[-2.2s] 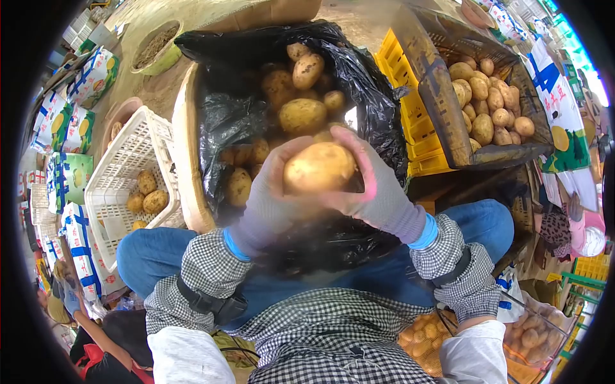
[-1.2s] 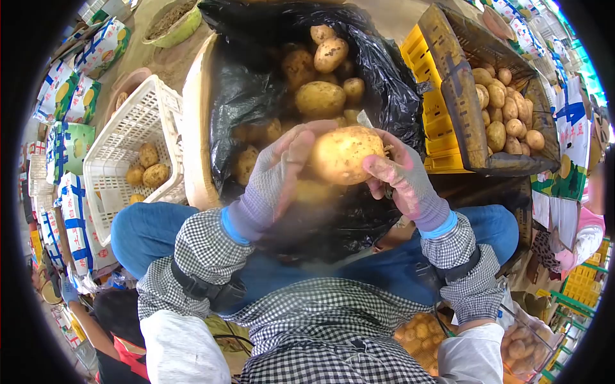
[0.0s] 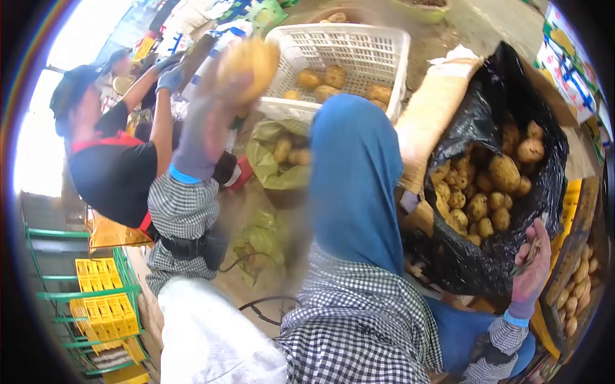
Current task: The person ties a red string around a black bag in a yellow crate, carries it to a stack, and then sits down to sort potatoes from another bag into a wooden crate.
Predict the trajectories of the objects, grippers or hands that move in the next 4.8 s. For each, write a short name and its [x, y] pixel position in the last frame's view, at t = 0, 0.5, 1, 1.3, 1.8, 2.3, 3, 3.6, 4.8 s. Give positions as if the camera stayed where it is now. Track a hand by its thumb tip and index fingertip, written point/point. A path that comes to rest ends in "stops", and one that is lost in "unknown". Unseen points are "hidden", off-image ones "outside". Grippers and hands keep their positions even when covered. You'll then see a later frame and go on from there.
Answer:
large pale yellow potato: hidden hidden hidden hidden [507, 196] [522, 228] [512, 216] [516, 210] [534, 231]
small knife with green cord: [527, 254] [537, 261] [546, 249] [556, 248] [545, 247] [542, 231] hidden hidden [553, 226]
left hand: [248, 77]/[250, 52] [291, 149]/[288, 143] [479, 142]/[492, 137] [441, 178]/[448, 176] [511, 202]/[503, 191] [538, 214]/[532, 224] [517, 194]/[519, 215] [520, 196]/[520, 207] [537, 211]/[536, 202]
right hand: [546, 239]/[538, 220] [554, 245]/[545, 233] [552, 247]/[542, 236] [552, 256]/[546, 244] [536, 254]/[534, 240] [532, 246]/[531, 225] [517, 243]/[526, 223] [519, 246]/[522, 229] [531, 262]/[539, 217]

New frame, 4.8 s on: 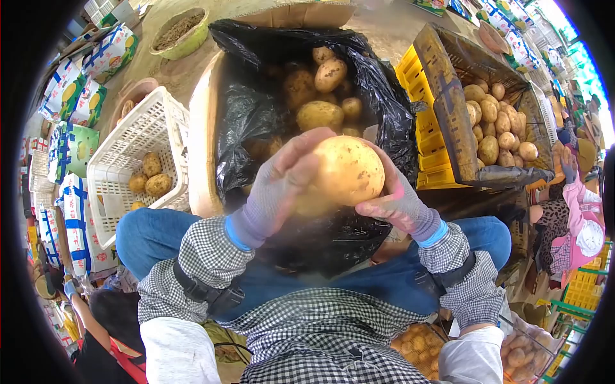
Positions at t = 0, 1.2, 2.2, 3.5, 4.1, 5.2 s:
large pale yellow potato: [345, 170] [310, 166] [335, 178] [85, 191] hidden hidden
cardboard box lined with black bag: [307, 139] [307, 139] [307, 139] [307, 139] [307, 139] [293, 146]
small knife with green cord: [371, 137] [402, 145] [366, 145] hidden [392, 170] [419, 145]
left hand: [316, 157]/[326, 136] [307, 196]/[313, 141] [313, 147]/[328, 161] [78, 243]/[80, 200] [100, 240]/[94, 231] [180, 138]/[183, 140]
right hand: [364, 207]/[352, 142] [389, 168]/[381, 146] [343, 205]/[348, 154] [392, 154]/[382, 132] [391, 148]/[384, 133] [415, 166]/[403, 148]

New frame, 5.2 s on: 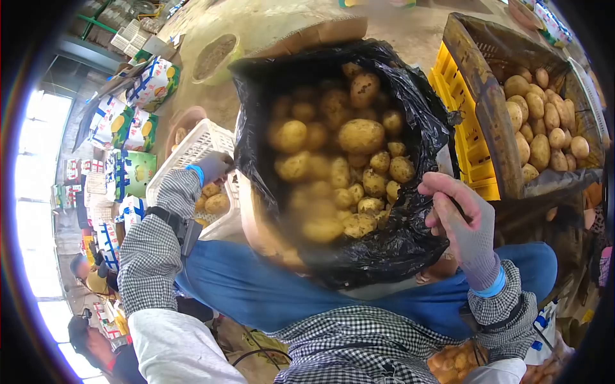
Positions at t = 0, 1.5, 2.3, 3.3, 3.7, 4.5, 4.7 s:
long pinkish potato with dark spots: [364, 90] [364, 90] hidden [354, 156] [359, 180] [378, 182] [375, 182]
cardboard box lined with black bag: [341, 163] [340, 146] [330, 150] stops
small knife with green cord: [446, 173] hidden [458, 161] [423, 185] [380, 173] [399, 213] [388, 160]
left hand: [227, 169]/[231, 169] [259, 108]/[264, 101] [374, 98]/[354, 81] [356, 163]/[350, 132] [306, 168]/[335, 149] [369, 222]/[362, 160] [364, 202]/[350, 159]
right hand: [441, 197]/[430, 177] [362, 38]/[349, 36] [463, 170]/[444, 123] [414, 196]/[413, 157] [365, 228]/[368, 175] [392, 182]/[376, 175] [373, 206]/[382, 164]

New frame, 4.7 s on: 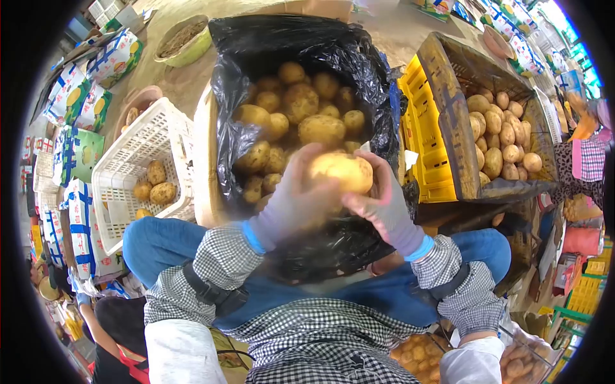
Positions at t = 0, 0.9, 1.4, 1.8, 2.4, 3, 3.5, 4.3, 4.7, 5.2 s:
long pinkish potato with dark spots: [341, 175] [331, 181] [322, 187] [327, 187] [334, 185] [327, 171] [327, 169] [341, 170] [351, 172] [485, 104]
small knife with green cord: [365, 152] hidden hidden hidden [356, 155] [389, 148] [354, 172] hidden hidden [506, 142]
left hand: [337, 191]/[323, 149] [334, 189]/[315, 144] [305, 166]/[310, 156] [307, 169]/[319, 166] [320, 192]/[309, 151] [314, 180]/[321, 150] [305, 162]/[335, 155] [333, 203]/[316, 141] [317, 178]/[316, 149] [302, 122]/[287, 105]
right hand: [349, 195]/[356, 156] [342, 195]/[325, 175] [341, 203]/[329, 189] [336, 227]/[340, 171] [338, 224]/[341, 158] [380, 166]/[380, 132] [353, 184]/[346, 157] [357, 193]/[351, 150] [403, 179]/[387, 147] [519, 139]/[508, 117]

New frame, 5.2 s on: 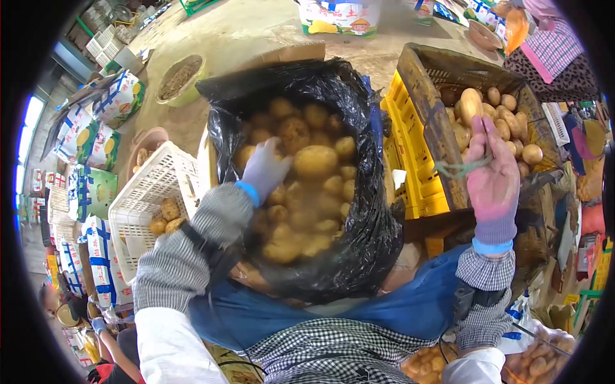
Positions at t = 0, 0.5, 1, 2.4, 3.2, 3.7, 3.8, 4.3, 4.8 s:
long pinkish potato with dark spots: [471, 106] [450, 94] stops
smooth rounded potato: [281, 108] [292, 138] [314, 194] [313, 210] [342, 196] [333, 201] [334, 201] [482, 117] [483, 119]
small knife with green cord: [485, 146] [442, 153] [359, 189] hidden [352, 171] [353, 177] [347, 181] [461, 161] [450, 159]
left hand: [290, 158]/[276, 142] [294, 101]/[292, 100] [282, 182]/[318, 182] [296, 206]/[313, 208] [322, 235]/[306, 182] [323, 243]/[309, 185] [325, 245]/[310, 185] [316, 141]/[305, 122] [316, 118]/[312, 115]
right hand: [498, 139]/[485, 118] [455, 147]/[438, 136] [356, 203]/[357, 165] [331, 229]/[322, 205] [339, 233]/[335, 175] [346, 224]/[340, 185] [334, 229]/[336, 186] [484, 149]/[459, 131] [468, 149]/[443, 138]

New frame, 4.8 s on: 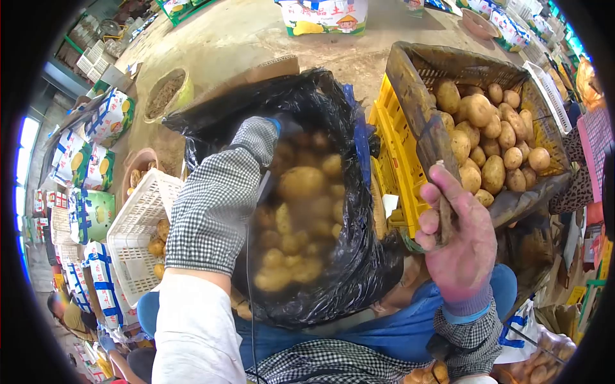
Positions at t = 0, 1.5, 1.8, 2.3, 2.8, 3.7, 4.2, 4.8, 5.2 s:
big speckled yellow potato: [302, 183] [300, 223] [301, 241] [305, 246] [298, 242] [298, 245] [304, 251] [312, 244] [304, 254]
small knife with green cord: [445, 204] [332, 235] [323, 238] [312, 233] [324, 229] [315, 236] [314, 238] [323, 231] hidden
left hand: [300, 134]/[296, 129] [292, 291]/[274, 205] [297, 301]/[277, 234] [254, 273]/[287, 236] [280, 303]/[270, 224] [259, 256]/[272, 229] [273, 263]/[282, 236] [273, 273]/[287, 236] [304, 302]/[295, 243]
right hand: [468, 193]/[437, 173] [307, 289]/[310, 233] [298, 293]/[307, 245] [301, 295]/[297, 246] [306, 291]/[308, 233] [296, 303]/[302, 234] [303, 277]/[307, 237] [297, 290]/[310, 238] [314, 281]/[311, 249]

